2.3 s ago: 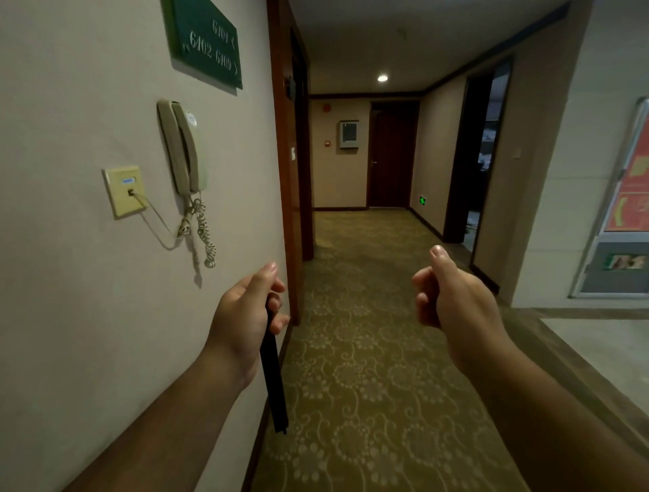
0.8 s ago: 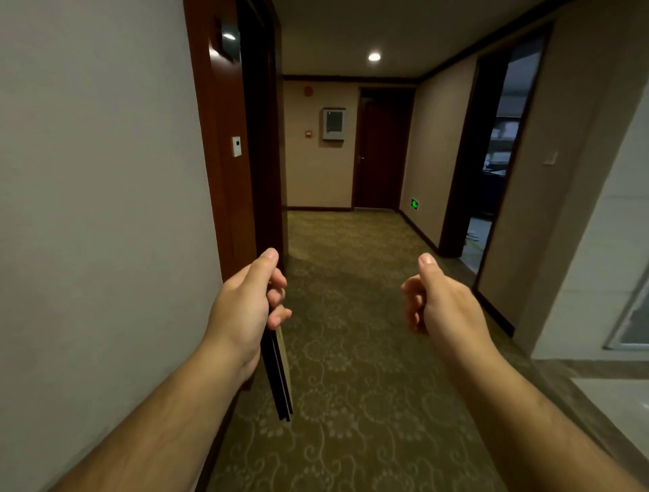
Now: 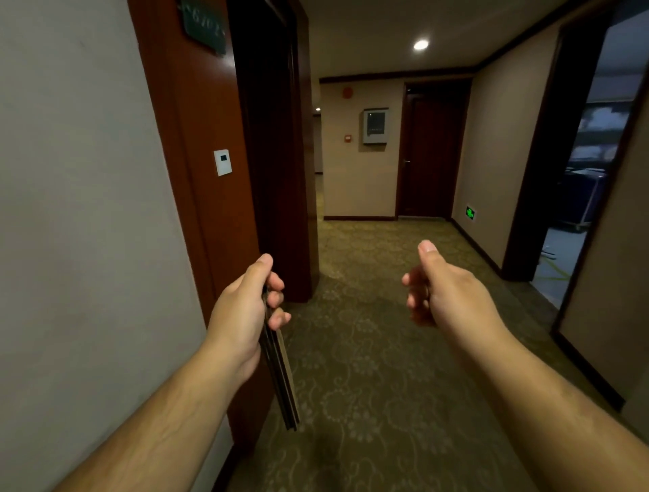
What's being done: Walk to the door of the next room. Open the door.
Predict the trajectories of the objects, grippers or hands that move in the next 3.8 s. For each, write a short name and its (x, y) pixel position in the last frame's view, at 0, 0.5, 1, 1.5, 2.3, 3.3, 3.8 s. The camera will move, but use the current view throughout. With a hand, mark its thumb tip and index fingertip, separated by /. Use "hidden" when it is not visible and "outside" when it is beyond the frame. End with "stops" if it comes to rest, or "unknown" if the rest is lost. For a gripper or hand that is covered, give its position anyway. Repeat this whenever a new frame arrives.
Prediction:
dark red wooden door with lever handle: hidden hidden (252, 175) (252, 175) (252, 175) (252, 175) (241, 168)
wooden Do Not Disturb door hanger: (287, 363) (287, 254) hidden hidden (310, 188) (252, 197) (242, 201)
bunch of wooden door hangers: (280, 365) (284, 255) (285, 226) (306, 205) (309, 188) (252, 198) (241, 202)
left hand: (268, 256)/(282, 285) (277, 203)/(286, 218) (278, 191)/(284, 202) (299, 177)/(304, 186) (303, 169)/(307, 176) (232, 181)/(238, 188) (217, 186)/(225, 194)
right hand: (428, 239)/(403, 282) (353, 190)/(343, 215) (335, 176)/(327, 193) (345, 170)/(338, 184) (335, 163)/(332, 172) (241, 176)/(241, 181) (227, 178)/(227, 183)

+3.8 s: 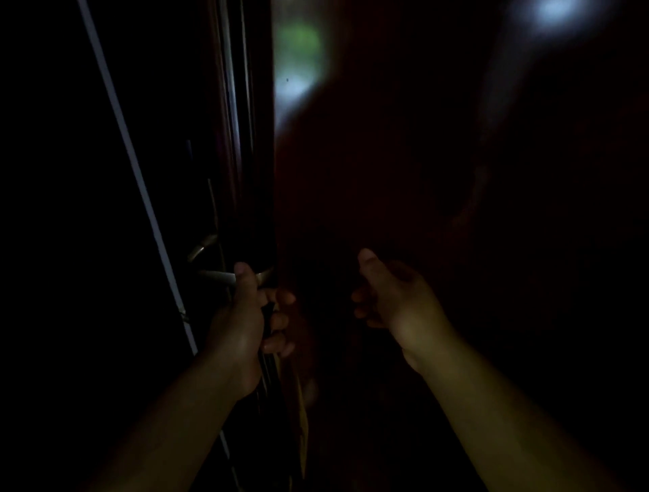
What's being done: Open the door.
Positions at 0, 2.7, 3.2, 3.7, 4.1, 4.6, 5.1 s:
dark red wooden door with lever handle: (446, 254) (425, 156) (425, 143) (444, 146) (464, 146) (478, 150) (472, 158)
bunch of wooden door hangers: (284, 404) (331, 202) (351, 184) (384, 171) (407, 172) (420, 166) (415, 166)
left hand: (243, 259)/(295, 301) (357, 157)/(339, 151) (382, 148)/(378, 148) (405, 145)/(408, 148) (428, 147)/(430, 153) (445, 149)/(448, 157) (445, 148)/(447, 158)

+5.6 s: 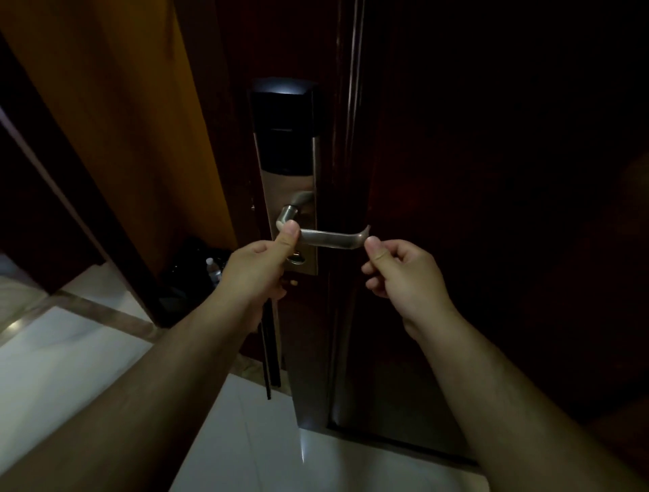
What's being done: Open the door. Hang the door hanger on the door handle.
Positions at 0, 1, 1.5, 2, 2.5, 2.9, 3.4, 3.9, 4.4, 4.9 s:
dark red wooden door with lever handle: (451, 233) (474, 263) (458, 268) (463, 275) (474, 272) (482, 271) (491, 268) (493, 264) (478, 260) (476, 259)
wooden Do Not Disturb door hanger: hidden (333, 376) (325, 363) (346, 357) (369, 349) (396, 338) (396, 323) (378, 334) (346, 329) (322, 328)
bunch of wooden door hangers: (271, 340) (313, 386) (310, 379) (309, 375) (305, 375) (297, 379) (263, 374) (268, 369) (268, 375) (264, 377)
left hand: (291, 218)/(295, 242) (300, 244)/(324, 280) (299, 243)/(322, 278) (300, 245)/(324, 278) (303, 247)/(324, 277) (303, 243)/(323, 277) (302, 248)/(314, 276) (295, 246)/(319, 272) (295, 249)/(317, 275) (296, 250)/(314, 284)
right hand: (372, 239)/(367, 246) (325, 356)/(330, 306) (313, 383)/(323, 319) (329, 378)/(343, 310) (357, 380)/(369, 310) (387, 376)/(398, 302) (376, 349)/(398, 269) (357, 356)/(372, 264) (328, 342)/(346, 269) (345, 269)/(343, 257)

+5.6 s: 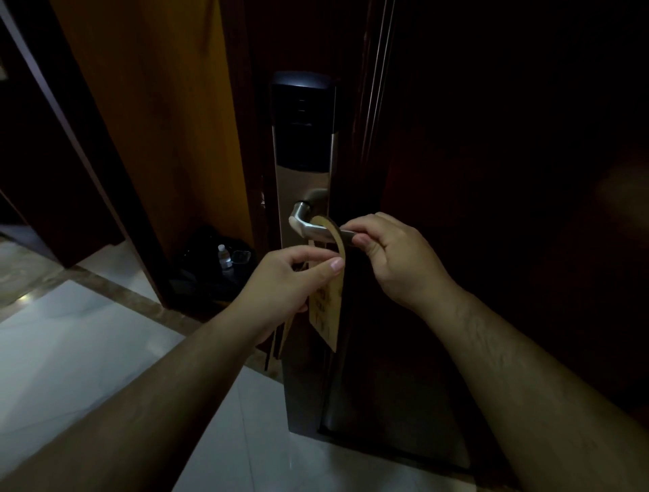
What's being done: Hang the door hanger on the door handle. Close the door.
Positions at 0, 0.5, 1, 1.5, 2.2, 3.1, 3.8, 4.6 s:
dark red wooden door with lever handle: (472, 238) (470, 240) (470, 239) (478, 235) (485, 229) (387, 223) (356, 230) (284, 395)
wooden Do Not Disturb door hanger: (327, 289) (322, 284) (288, 269) (300, 262) (313, 250) hidden hidden hidden
bunch of wooden door hangers: (278, 330) (276, 328) (252, 312) (269, 305) (277, 292) (332, 363) outside hidden
left hand: (340, 258)/(343, 250) (306, 243)/(313, 250) (264, 210)/(275, 218) (276, 202)/(295, 223) (296, 197)/(314, 238) (296, 251)/(311, 267) (341, 490)/(351, 472) unknown
right hand: (356, 233)/(340, 230) (356, 232)/(342, 231) (357, 232)/(342, 232) (356, 234)/(348, 235) (357, 233)/(360, 234) (381, 242)/(367, 245) (412, 350)/(406, 369) unknown

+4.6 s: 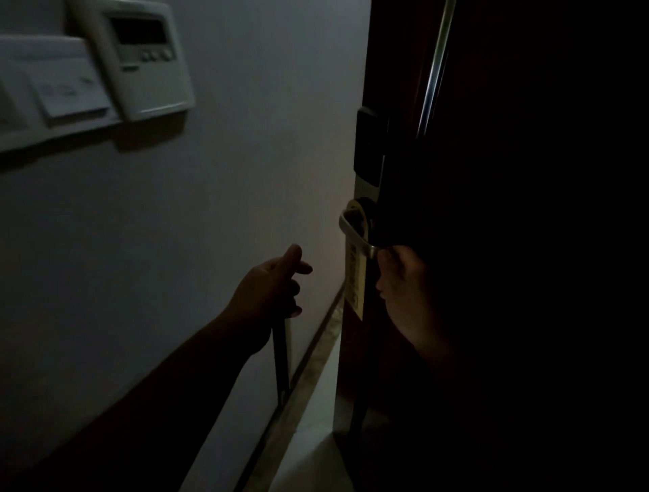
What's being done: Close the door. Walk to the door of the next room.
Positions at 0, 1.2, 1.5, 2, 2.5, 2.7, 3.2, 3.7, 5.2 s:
dark red wooden door with lever handle: (477, 254) (363, 346) (335, 366) (337, 414) (353, 430) (356, 429) outside outside hidden
bunch of wooden door hangers: (283, 350) outside hidden hidden hidden hidden hidden hidden hidden
left hand: (297, 243)/(311, 268) outside outside unknown
right hand: (383, 246)/(372, 250) outside outside outside unknown

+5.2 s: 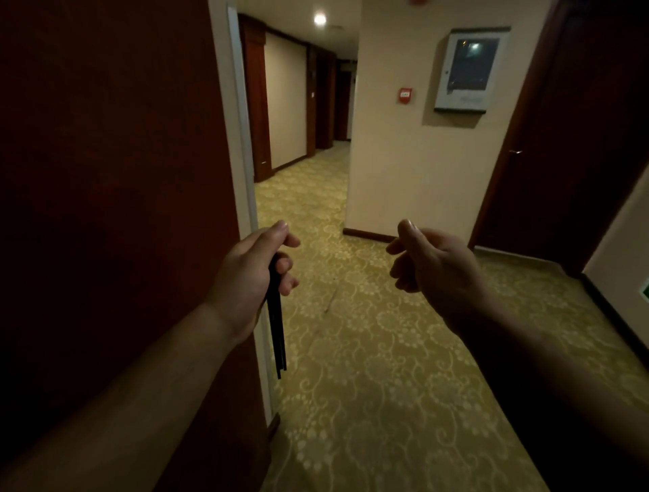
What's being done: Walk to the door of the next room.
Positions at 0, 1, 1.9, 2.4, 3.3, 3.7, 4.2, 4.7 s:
bunch of wooden door hangers: (276, 320) (355, 163) (310, 139) (286, 136) (205, 128) (168, 121) (130, 122) (90, 122)
left hand: (283, 222)/(299, 245) (345, 98)/(352, 110) (299, 102)/(303, 110) (271, 103)/(276, 113) (186, 100)/(193, 106) (149, 96)/(155, 104) (106, 95)/(114, 103) (69, 97)/(76, 103)
right hand: (404, 220)/(388, 251) (410, 100)/(395, 120) (347, 94)/(342, 110) (310, 97)/(306, 113) (218, 94)/(217, 109) (177, 90)/(177, 103) (141, 91)/(142, 103) (108, 92)/(110, 104)

